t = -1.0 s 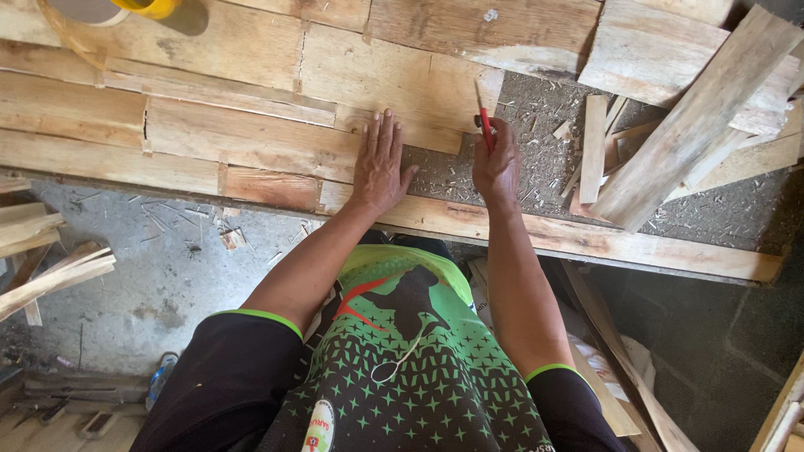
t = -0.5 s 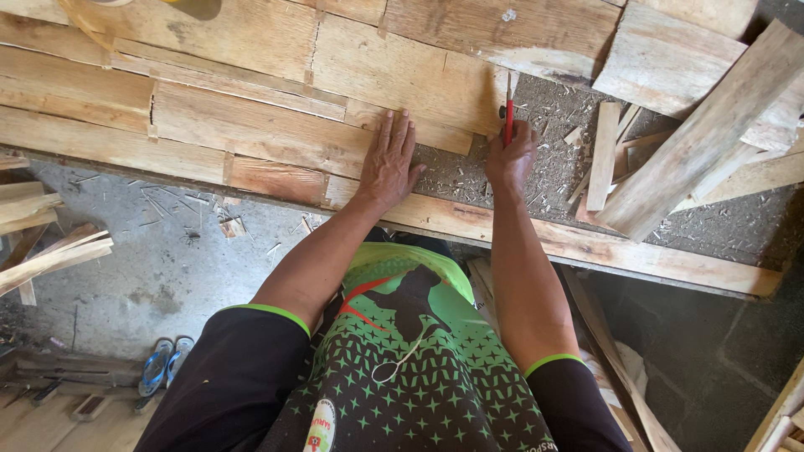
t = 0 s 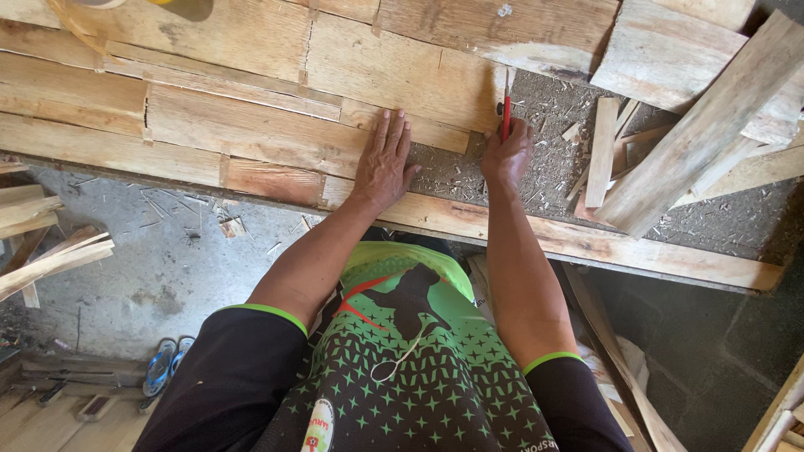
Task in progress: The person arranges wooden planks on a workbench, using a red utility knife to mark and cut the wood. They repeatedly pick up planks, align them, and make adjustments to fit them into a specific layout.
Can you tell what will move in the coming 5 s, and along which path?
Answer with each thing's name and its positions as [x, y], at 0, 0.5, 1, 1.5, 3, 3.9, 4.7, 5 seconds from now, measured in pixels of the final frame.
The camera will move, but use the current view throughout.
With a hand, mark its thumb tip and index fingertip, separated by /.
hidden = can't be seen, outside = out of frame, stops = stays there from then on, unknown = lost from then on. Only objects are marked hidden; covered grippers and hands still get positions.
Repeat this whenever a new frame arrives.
red utility knife: [506, 114] [507, 116] [496, 138] [478, 146] [393, 132] [575, 164] [711, 170] [688, 188]
long wide weathered veneer plank: [706, 126] [706, 126] [706, 126] [706, 126] [706, 126] [706, 126] [733, 92] [711, 92]
left hand: [420, 167]/[407, 122] [418, 167]/[406, 121] [361, 136]/[350, 103] [360, 140]/[349, 105] [333, 149]/[320, 115] [366, 190]/[350, 149] [399, 223]/[402, 189] [403, 225]/[404, 188]
right hand: [489, 134]/[506, 126] [489, 136]/[505, 127] [483, 154]/[490, 151] [466, 157]/[470, 156] [401, 145]/[396, 132] [555, 168]/[567, 163] [674, 151]/[694, 162] [669, 182]/[665, 188]

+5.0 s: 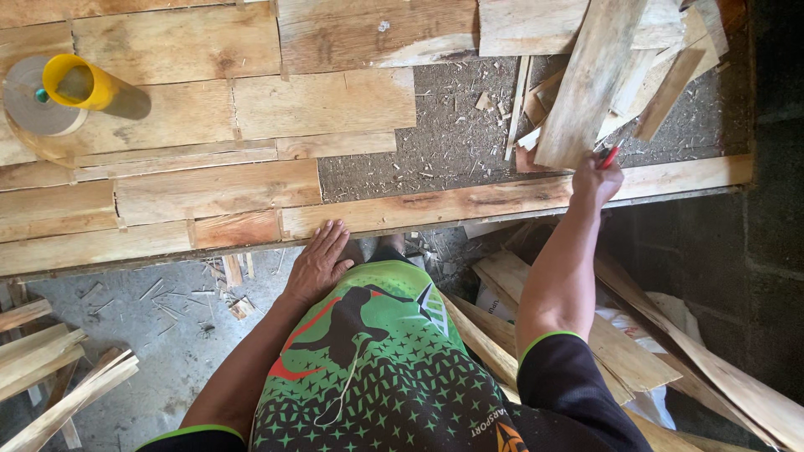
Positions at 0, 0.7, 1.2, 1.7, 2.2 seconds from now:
red utility knife: [611, 154] [536, 195] [415, 268] [402, 301] [453, 272]
long wide weathered veneer plank: [590, 69] [529, 77] [297, 125] [259, 197] [322, 199]
left hand: [353, 262]/[345, 229] [353, 242]/[343, 217] [286, 175]/[279, 140] [234, 215]/[237, 207] [235, 217]/[240, 213]
right hand: [592, 155]/[591, 161] [518, 179]/[519, 180] [399, 252]/[398, 249] [375, 284]/[396, 272] [438, 250]/[452, 238]

